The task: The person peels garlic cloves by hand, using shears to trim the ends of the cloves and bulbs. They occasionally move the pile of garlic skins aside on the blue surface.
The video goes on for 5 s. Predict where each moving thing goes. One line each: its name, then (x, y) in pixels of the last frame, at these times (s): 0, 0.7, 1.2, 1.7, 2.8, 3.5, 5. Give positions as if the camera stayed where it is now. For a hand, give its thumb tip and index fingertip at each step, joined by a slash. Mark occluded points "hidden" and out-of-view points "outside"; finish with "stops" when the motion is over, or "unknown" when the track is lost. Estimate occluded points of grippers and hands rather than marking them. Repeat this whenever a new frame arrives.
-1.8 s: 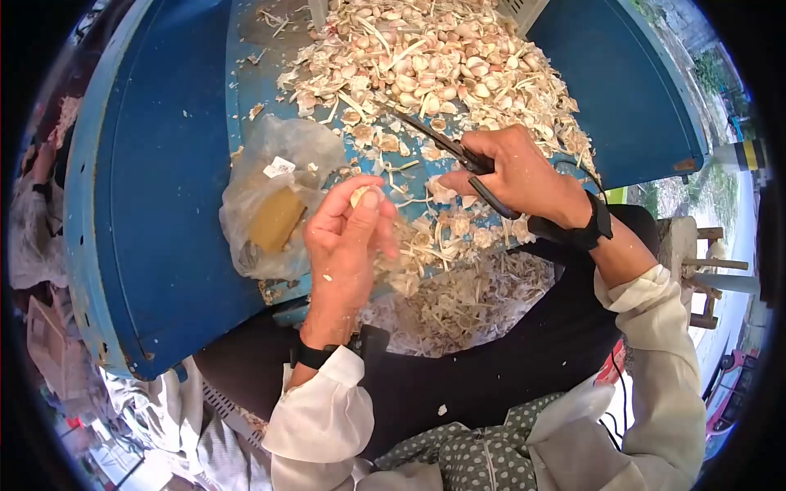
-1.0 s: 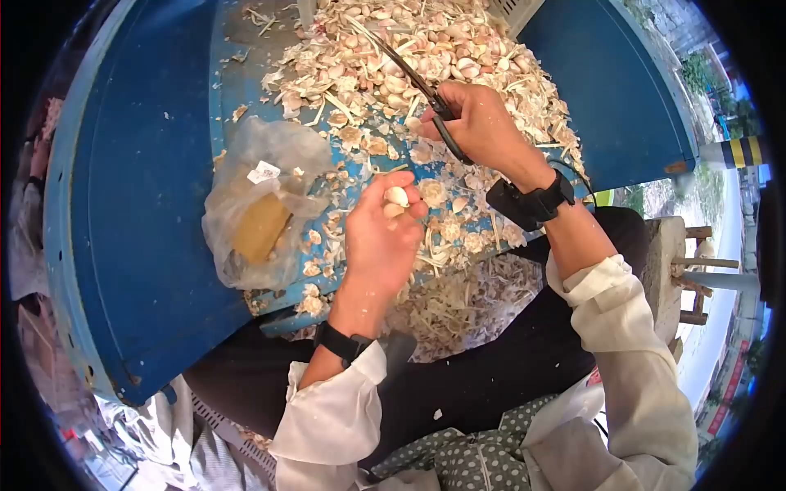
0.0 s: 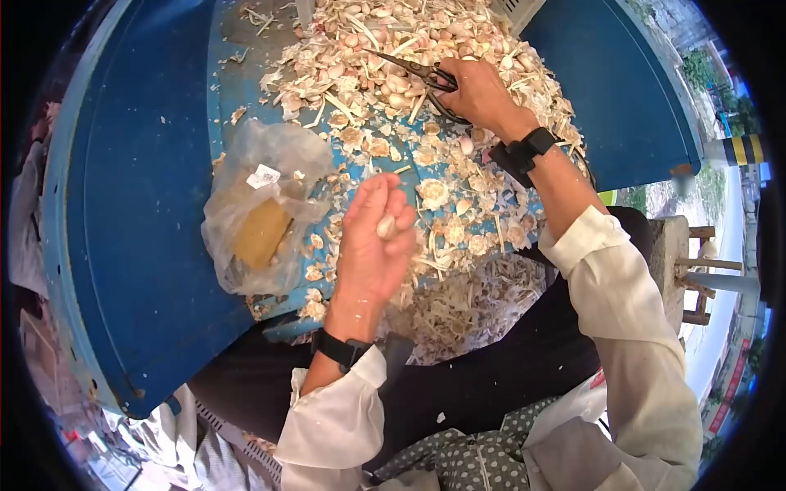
black metal shears: (424, 72) (456, 166) (470, 194) (411, 57) (442, 118) (344, 77) (367, 210)
handful of garlic cloves: (387, 223) (372, 201) (382, 207) (380, 226) (373, 210) (370, 217) (375, 234)
left hand: (365, 182)/(389, 184) (386, 187)/(380, 163) (406, 196)/(400, 169) (365, 181)/(384, 181) (369, 187)/(375, 177) (336, 176)/(372, 178) (351, 190)/(369, 178)
right hand: (446, 88)/(450, 78) (461, 209)/(495, 181) (468, 227)/(500, 210) (415, 80)/(428, 74) (429, 143)/(455, 142) (370, 94)/(375, 84) (380, 218)/(388, 191)

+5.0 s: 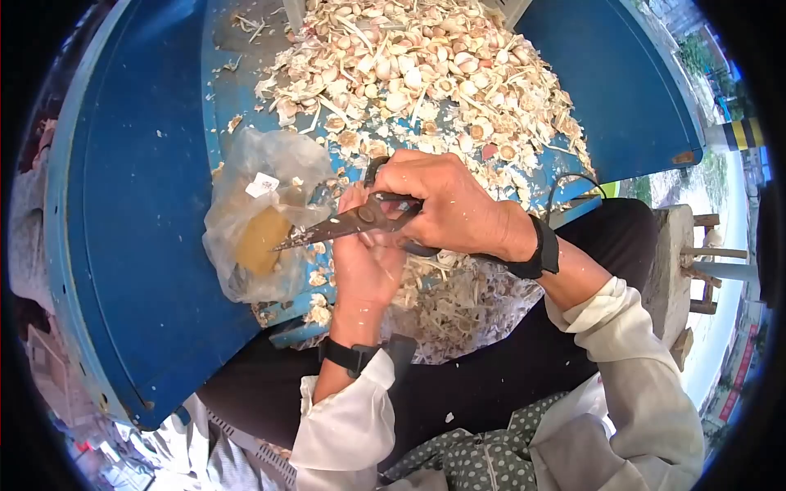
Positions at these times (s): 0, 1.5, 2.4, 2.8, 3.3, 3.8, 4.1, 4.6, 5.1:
black metal shears: (366, 215) (401, 138) (395, 65) (383, 226) (470, 149) (422, 155) (452, 181) (476, 203) (697, 98)
handful of garlic cloves: (376, 237) (382, 217) (383, 226) (397, 240) (389, 218) (393, 230) (388, 233) (397, 238) (227, 471)
left hand: (350, 194)/(367, 181) (362, 187)/(382, 185) (349, 190)/(367, 185) (372, 190)/(397, 180) (370, 187)/(376, 176) (378, 194)/(401, 182) (376, 199)/(392, 183) (390, 210)/(405, 195) (203, 471)/(208, 463)
right hand: (379, 222)/(387, 195) (395, 184)/(411, 182) (410, 77)/(421, 69) (415, 201)/(411, 181) (446, 201)/(483, 183) (408, 200)/(421, 174) (468, 222)/(487, 172) (472, 234)/(508, 208) (681, 103)/(699, 112)

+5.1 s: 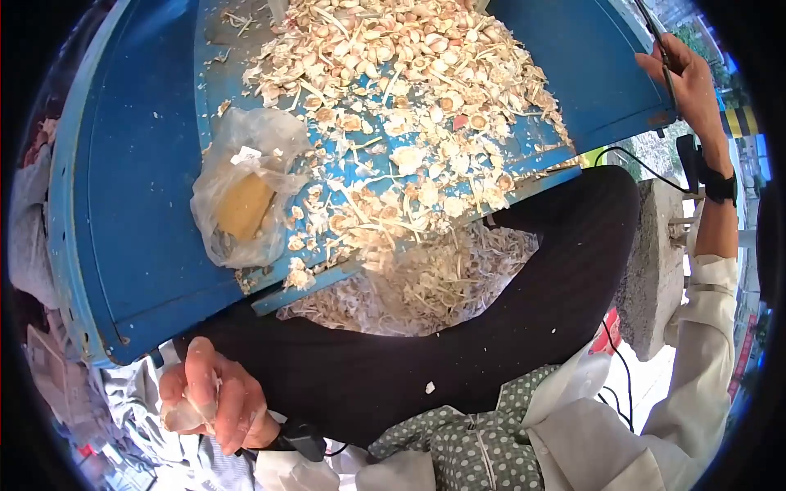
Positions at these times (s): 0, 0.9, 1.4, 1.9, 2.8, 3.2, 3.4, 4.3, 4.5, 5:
black metal shears: (661, 52) (427, 87) (487, 152) (463, 190) (471, 77) (382, 89) (388, 86) (419, 150) (418, 169) (423, 178)
handful of garlic cloves: hidden hidden (452, 201) (406, 177) (347, 196) (360, 181) (374, 163) (358, 172) (360, 181) (355, 179)
left hand: (167, 413)/(167, 395) (215, 445)/(201, 433) (452, 217)/(442, 192) (404, 180)/(406, 162) (343, 168)/(353, 158) (350, 156)/(362, 146) (340, 138)/(376, 138) (343, 149)/(356, 137) (359, 156)/(357, 147) (362, 161)/(354, 146)
right hand: (644, 58)/(665, 66) (441, 110)/(448, 98) (465, 210)/(477, 196) (466, 231)/(499, 206) (473, 98)/(486, 96) (416, 94)/(413, 87) (401, 115)/(407, 104) (418, 197)/(456, 166) (419, 209)/(438, 163) (421, 209)/(439, 166)

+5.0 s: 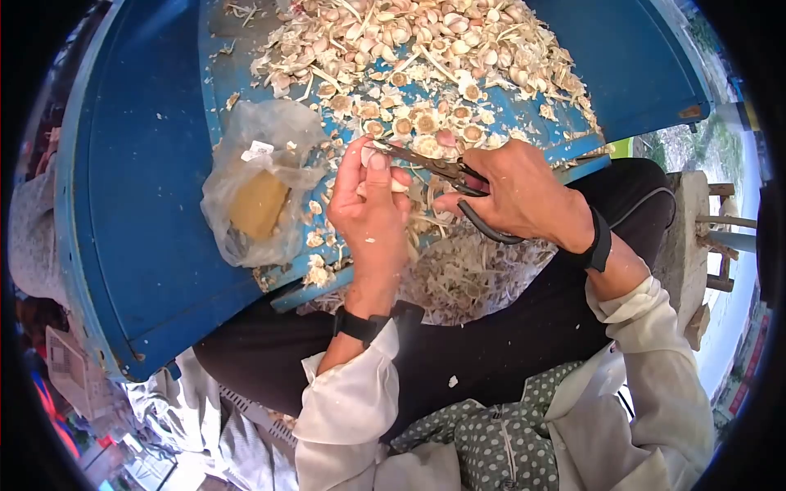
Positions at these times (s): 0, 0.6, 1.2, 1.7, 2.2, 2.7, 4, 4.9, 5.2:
black metal shears: (448, 171) (467, 72) (409, 127) (462, 70) (429, 86) (415, 96) (416, 74) (453, 53) (486, 47)
handful of garlic cloves: (375, 174) (390, 177) (343, 176) (360, 182) (374, 181) (385, 178) (393, 165) (393, 169) (374, 181)
pile of dry garlic skins: (420, 152) (420, 152) (424, 180) (442, 173) stops
garlic root base with papery skin: hidden hidden hidden hidden hidden hidden (403, 129) (402, 114) (514, 114)
left hand: (381, 155)/(372, 137) (378, 159)/(383, 143) (313, 153)/(336, 139) (334, 148)/(358, 134) (352, 140)/(387, 133) (360, 142)/(390, 138) (388, 133)/(399, 123) (401, 138)/(416, 135) (360, 144)/(376, 127)
right hand: (446, 206)/(465, 157) (464, 90)/(481, 82) (422, 148)/(435, 140) (475, 84)/(488, 77) (447, 103)/(456, 92) (433, 114)/(446, 101) (407, 126)/(412, 113) (409, 125)/(420, 105) (462, 76)/(482, 87)

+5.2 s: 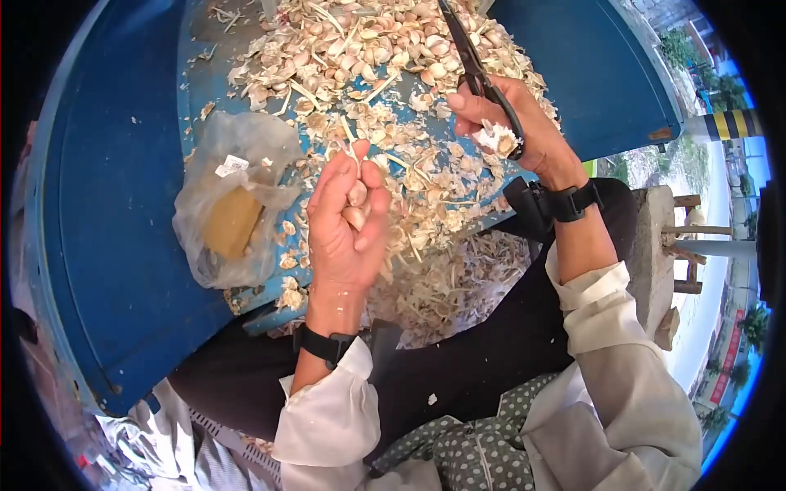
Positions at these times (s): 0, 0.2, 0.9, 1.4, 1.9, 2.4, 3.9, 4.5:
black metal shears: (474, 74) (412, 73) (376, 73) (351, 57) (337, 149) (378, 182) (447, 146) (469, 71)
handful of garlic cloves: (356, 203) (361, 204) (345, 192) (346, 188) (362, 198) (308, 206) (317, 209) (379, 206)
left hand: (344, 165)/(359, 147) (347, 166)/(363, 162) (322, 158)/(347, 148) (314, 152)/(341, 149) (354, 158)/(363, 158) (285, 175)/(299, 156) (285, 171)/(315, 174) (354, 166)/(385, 168)
right hand: (449, 101)/(466, 112) (416, 96)/(437, 89) (388, 91)/(402, 80) (359, 74)/(372, 65) (381, 142)/(384, 123) (399, 200)/(413, 188) (428, 178)/(443, 164) (467, 81)/(478, 84)

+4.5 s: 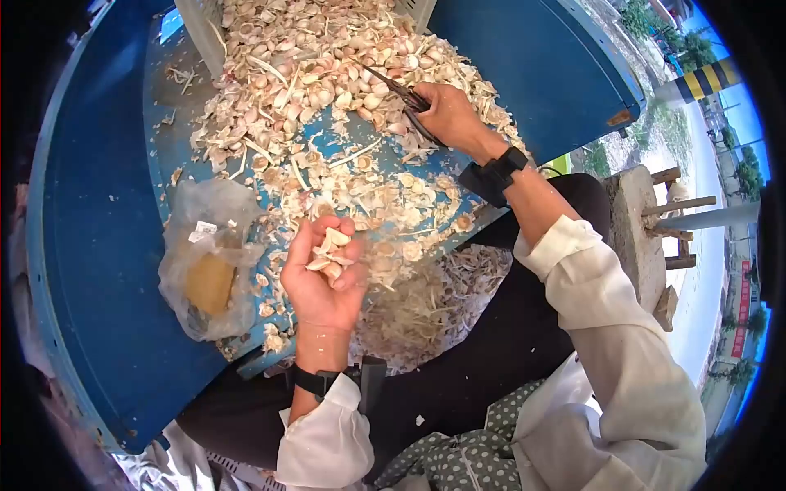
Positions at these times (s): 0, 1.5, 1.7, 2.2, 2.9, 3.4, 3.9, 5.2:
black metal shears: (409, 97) (308, 194) (343, 162) (426, 102) (350, 183) (370, 162) (340, 181) (411, 130)
handful of garlic cloves: (330, 254) (334, 249) (331, 244) (328, 253) (344, 259) (331, 254) (340, 252) (356, 256)
left hand: (302, 221)/(329, 219) (305, 216)/(334, 222) (297, 222)/(330, 220) (304, 221)/(325, 226) (315, 219)/(340, 226) (305, 219)/(324, 215) (324, 217)/(338, 219) (337, 228)/(354, 227)
right hand: (409, 108)/(421, 108) (330, 218)/(345, 199) (331, 206)/(348, 200) (427, 118)/(441, 114) (354, 187)/(355, 166) (347, 214)/(357, 198) (347, 213)/(356, 196) (426, 148)/(439, 137)

